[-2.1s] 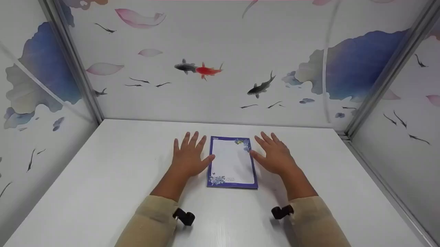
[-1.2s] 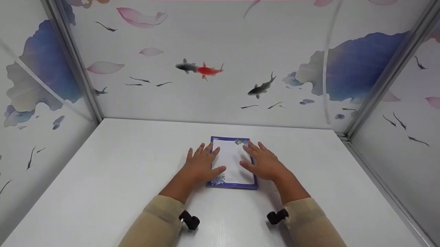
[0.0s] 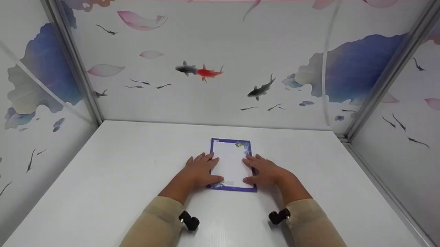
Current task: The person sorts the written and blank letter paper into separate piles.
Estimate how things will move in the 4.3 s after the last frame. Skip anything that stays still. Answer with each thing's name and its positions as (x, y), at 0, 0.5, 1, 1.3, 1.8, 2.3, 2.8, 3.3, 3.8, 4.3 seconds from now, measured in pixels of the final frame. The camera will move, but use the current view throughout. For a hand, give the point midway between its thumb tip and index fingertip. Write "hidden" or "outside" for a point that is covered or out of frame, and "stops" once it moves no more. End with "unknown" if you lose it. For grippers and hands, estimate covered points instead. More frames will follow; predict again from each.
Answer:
blue-bordered letter paper: (232, 163) (232, 163) (232, 163) (232, 164) (231, 163) (232, 160) (238, 156) (261, 156) (285, 163) (288, 169)
left hand: (225, 168) (221, 166) (221, 164) (221, 163) (218, 156) (215, 155) (220, 154) (240, 157) (265, 162) (267, 164)
right hand: (245, 170) (248, 166) (249, 166) (249, 166) (252, 157) (257, 155) (264, 153) (286, 154) (307, 161) (310, 165)

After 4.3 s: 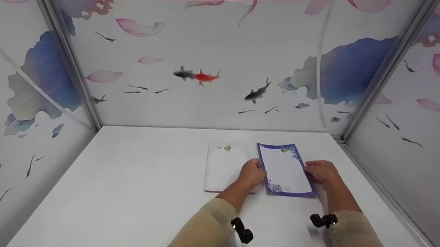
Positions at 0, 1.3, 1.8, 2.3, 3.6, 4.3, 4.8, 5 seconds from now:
left hand: (265, 166) (234, 151) (211, 147) (213, 152) (223, 173) (219, 170) stops
right hand: (307, 166) (279, 152) (261, 149) (252, 153) (240, 176) (245, 172) stops

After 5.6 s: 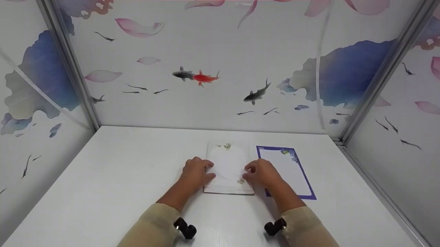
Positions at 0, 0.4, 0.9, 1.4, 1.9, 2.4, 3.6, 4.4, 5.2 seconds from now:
blank white floral letter paper: (229, 165) (229, 163) (230, 164) (231, 162) (245, 160) (266, 163) (285, 172) stops
left hand: (217, 170) (212, 162) (212, 165) (213, 162) (227, 161) (246, 164) (267, 173) (237, 158) (206, 152)
right hand: (246, 173) (252, 164) (254, 167) (255, 164) (270, 161) (289, 164) (312, 171) (281, 160) (256, 154)

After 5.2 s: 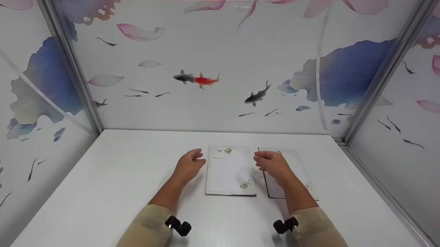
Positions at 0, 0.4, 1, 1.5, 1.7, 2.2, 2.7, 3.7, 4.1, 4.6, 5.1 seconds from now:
written white floral letter paper: (231, 170) (231, 170) (231, 170) (231, 170) (231, 170) (231, 170) (231, 169) (231, 170) (231, 169) (229, 168) (212, 165)
left hand: (207, 154) (210, 156) (213, 161) (220, 168) (222, 173) (222, 178) (221, 176) (218, 171) (212, 167) (209, 166) (192, 162)
right hand: (257, 156) (257, 158) (252, 163) (247, 169) (244, 174) (244, 180) (246, 178) (249, 174) (255, 168) (252, 166) (236, 165)

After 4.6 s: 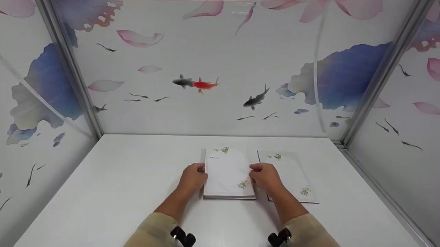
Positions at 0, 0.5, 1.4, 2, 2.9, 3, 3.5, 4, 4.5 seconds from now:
written white floral letter paper: (228, 171) (211, 168) (181, 171) (178, 173) stops
left hand: (208, 169) (191, 166) (163, 169) (159, 170) (160, 165) (164, 163) (187, 163) (208, 160) (214, 161)
right hand: (252, 170) (236, 168) (208, 173) (204, 174) (205, 170) (206, 171) (229, 164) (251, 161) (257, 163)

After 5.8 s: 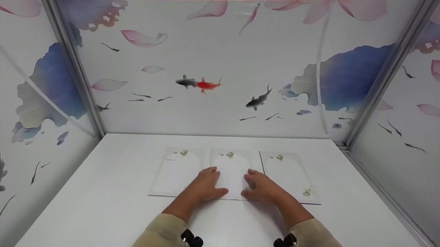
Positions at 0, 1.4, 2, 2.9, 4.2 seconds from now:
blank white floral letter paper: (233, 174) (233, 174) (235, 175) (251, 172) (290, 178)
left hand: (226, 181) (221, 176) (217, 171) (232, 167) (269, 176)
right hand: (246, 184) (251, 180) (257, 173) (274, 168) (311, 174)

